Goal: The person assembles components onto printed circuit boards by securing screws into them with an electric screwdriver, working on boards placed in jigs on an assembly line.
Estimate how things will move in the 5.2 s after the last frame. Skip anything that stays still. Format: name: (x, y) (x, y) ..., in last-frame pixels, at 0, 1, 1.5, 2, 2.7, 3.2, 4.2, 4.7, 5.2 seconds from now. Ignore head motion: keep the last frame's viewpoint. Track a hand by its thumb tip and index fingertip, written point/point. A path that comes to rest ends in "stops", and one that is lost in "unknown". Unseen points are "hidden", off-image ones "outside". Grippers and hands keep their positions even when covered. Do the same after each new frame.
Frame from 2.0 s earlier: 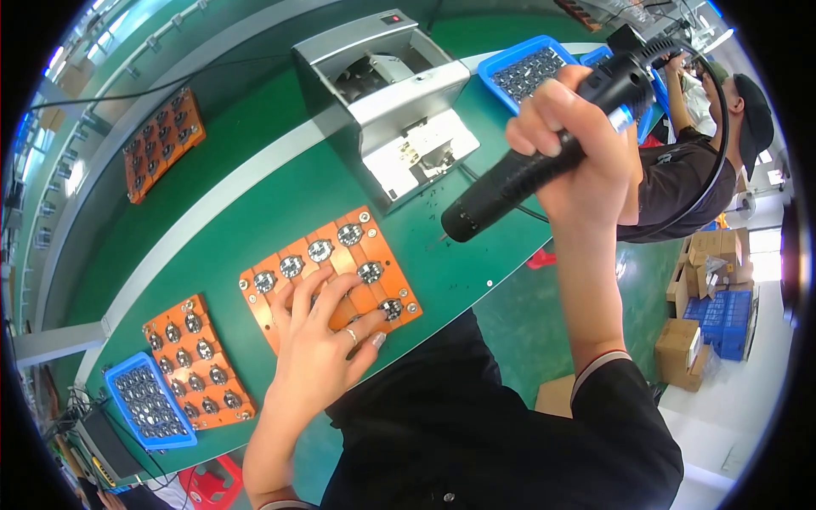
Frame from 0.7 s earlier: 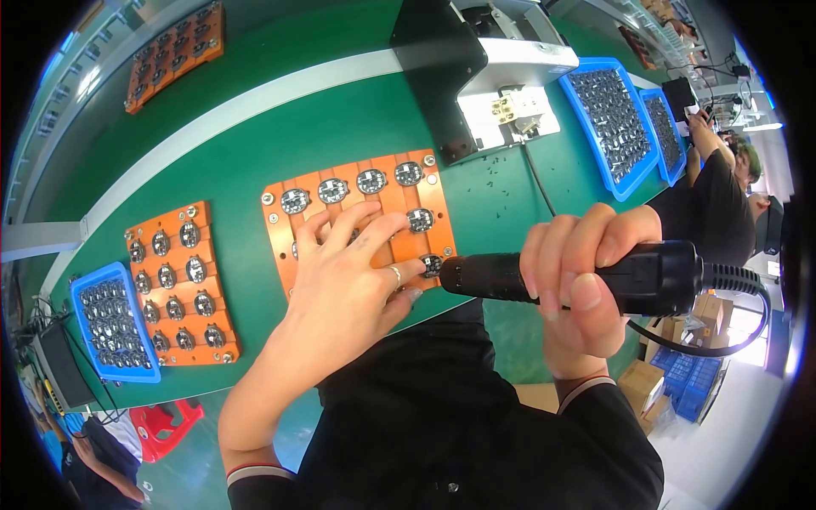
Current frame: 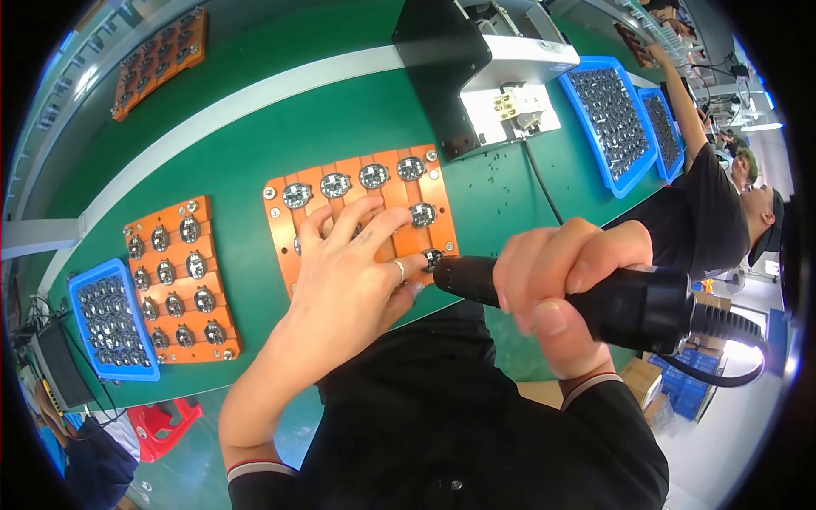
black electric screwdriver: (570, 297) (662, 275) (662, 238) (712, 123) (694, 112) (632, 118) (695, 103) (663, 91) (548, 72)
left hand: (406, 288)/(416, 266) (403, 293)/(419, 267) (364, 229)/(352, 187) (344, 219)/(347, 187) (341, 227)/(347, 194) (350, 232)/(349, 203) (332, 230)/(339, 205) (333, 228)/(339, 202) (348, 226)/(350, 199)
right hand: (518, 318)/(588, 273) (719, 327)/(704, 259) (704, 265)/(692, 221) (717, 120)/(717, 98) (675, 96)/(694, 87) (667, 84)/(665, 77) (678, 85)/(696, 73) (627, 65)/(644, 45) (597, 61)/(601, 32)

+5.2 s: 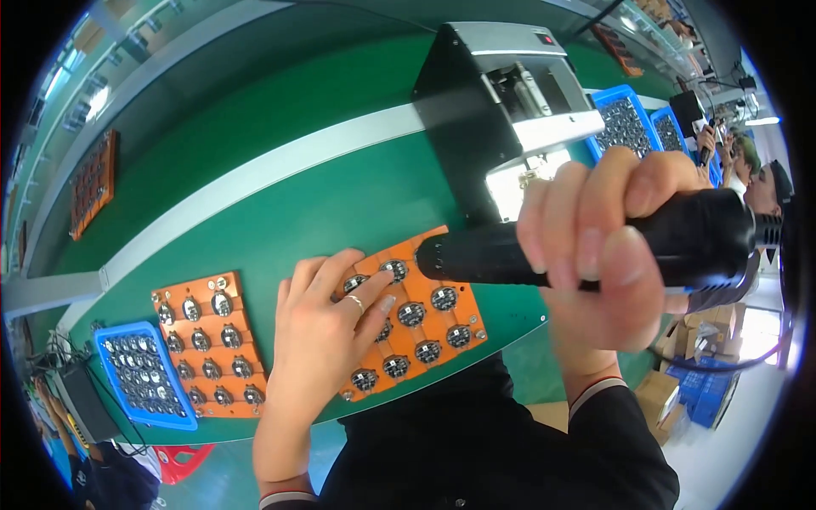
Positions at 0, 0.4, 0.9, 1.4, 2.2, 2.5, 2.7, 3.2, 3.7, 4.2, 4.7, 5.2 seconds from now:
black electric screwdriver: (587, 247) (520, 256) (496, 256) (668, 278) (715, 219) (715, 225) (710, 214) (688, 208) (718, 221) (712, 214) (645, 239) (518, 254)
left hand: (376, 302)/(378, 277) (380, 302)/(382, 279) (382, 306)/(380, 280) (379, 299)/(381, 276) (354, 302)/(364, 278) unknown
right hand: (637, 253)/(648, 183) (529, 255)/(574, 196) (441, 251)/(503, 202) (741, 298)/(735, 259) (718, 203)/(725, 190) (718, 215)/(728, 201) (712, 202)/(722, 189) (647, 201)/(684, 178) (710, 196)/(724, 180) (676, 180)/(712, 176) (700, 200)/(697, 187) (531, 239)/(552, 186)

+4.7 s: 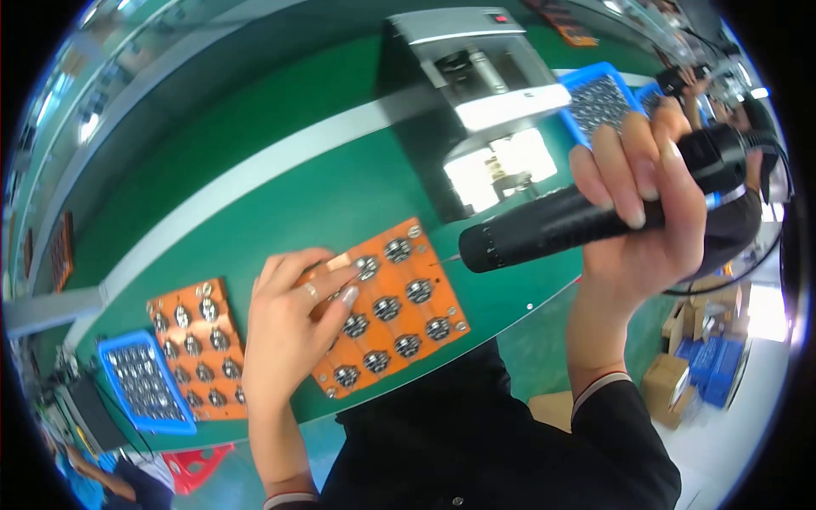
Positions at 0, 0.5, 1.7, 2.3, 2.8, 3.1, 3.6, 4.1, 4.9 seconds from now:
black electric screwdriver: (609, 208) (442, 236) (383, 300) (466, 316) (669, 271) (679, 252) (672, 245) (702, 222) (690, 169)
left hand: (342, 294)/(346, 269) (344, 298)/(348, 273) (343, 298)/(347, 276) (345, 296)/(349, 275) (370, 334)/(376, 312) (361, 342)/(372, 319) (361, 342)/(370, 320) (359, 342)/(368, 322) (355, 337)/(361, 316)
right hand: (669, 155)/(666, 142) (452, 218)/(468, 159) (347, 316)/(406, 247) (492, 333)/(520, 270) (723, 279)/(719, 256) (734, 262)/(729, 242) (730, 253)/(727, 235) (742, 240)/(743, 207) (662, 142)/(694, 123)

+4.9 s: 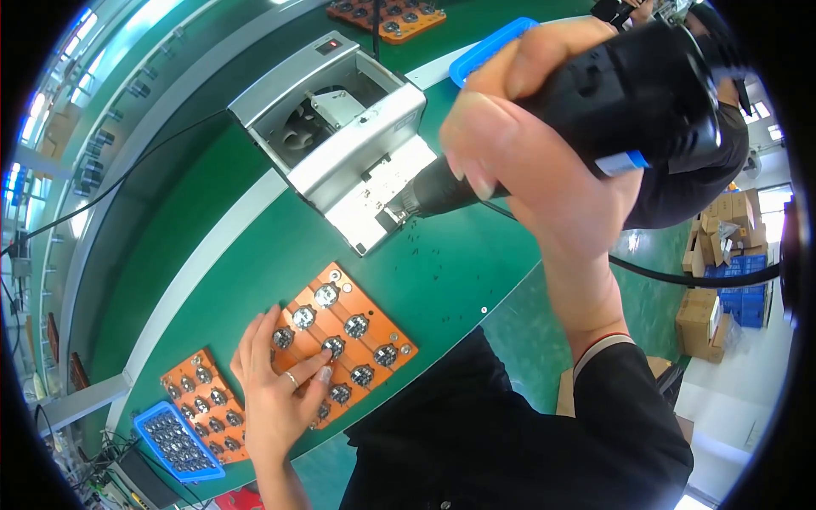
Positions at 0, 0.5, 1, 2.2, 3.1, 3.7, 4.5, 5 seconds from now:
black electric screwdriver: (555, 134) (558, 138) (319, 379) (307, 408) (589, 189) (571, 150) (562, 147) (576, 141)
right hand: (492, 116)/(536, 58) (564, 82)/(568, 63) (308, 417)/(348, 340) (302, 424)/(309, 399) (585, 163)/(641, 114) (512, 133)/(561, 93) (499, 129)/(547, 85) (519, 119)/(560, 78)

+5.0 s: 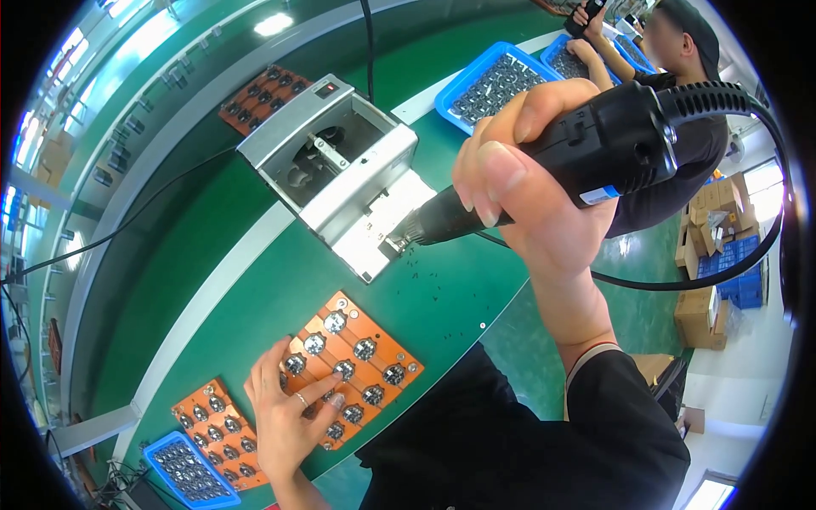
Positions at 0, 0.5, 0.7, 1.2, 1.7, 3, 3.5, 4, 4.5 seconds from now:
black electric screwdriver: (542, 170) (551, 169) (549, 171) (562, 175) (545, 164) (357, 405) (345, 403) (332, 427) (339, 440)
right hand: (494, 156)/(526, 118) (499, 159)/(532, 119) (500, 153)/(536, 119) (513, 151)/(556, 127) (476, 161)/(520, 127) (358, 440)/(392, 374) (342, 433)/(370, 371) (334, 449)/(342, 416) (334, 449)/(338, 426)

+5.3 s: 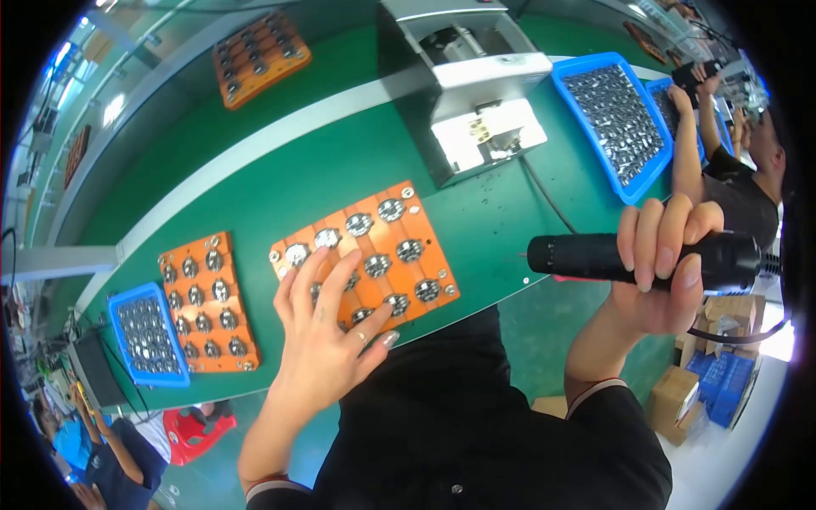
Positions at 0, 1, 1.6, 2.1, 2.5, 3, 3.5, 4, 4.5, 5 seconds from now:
black electric screwdriver: (646, 258) (669, 123) (681, 126) (665, 119) (673, 114) (671, 119) (661, 110) (646, 98) (648, 103) (554, 272)
right hand: (703, 275)/(704, 233) (636, 88)/(662, 75) (663, 95)/(682, 77) (615, 83)/(650, 72) (618, 80)/(648, 59) (627, 81)/(658, 65) (612, 75)/(645, 61) (588, 59)/(620, 54) (612, 57)/(626, 49) (551, 287)/(601, 230)

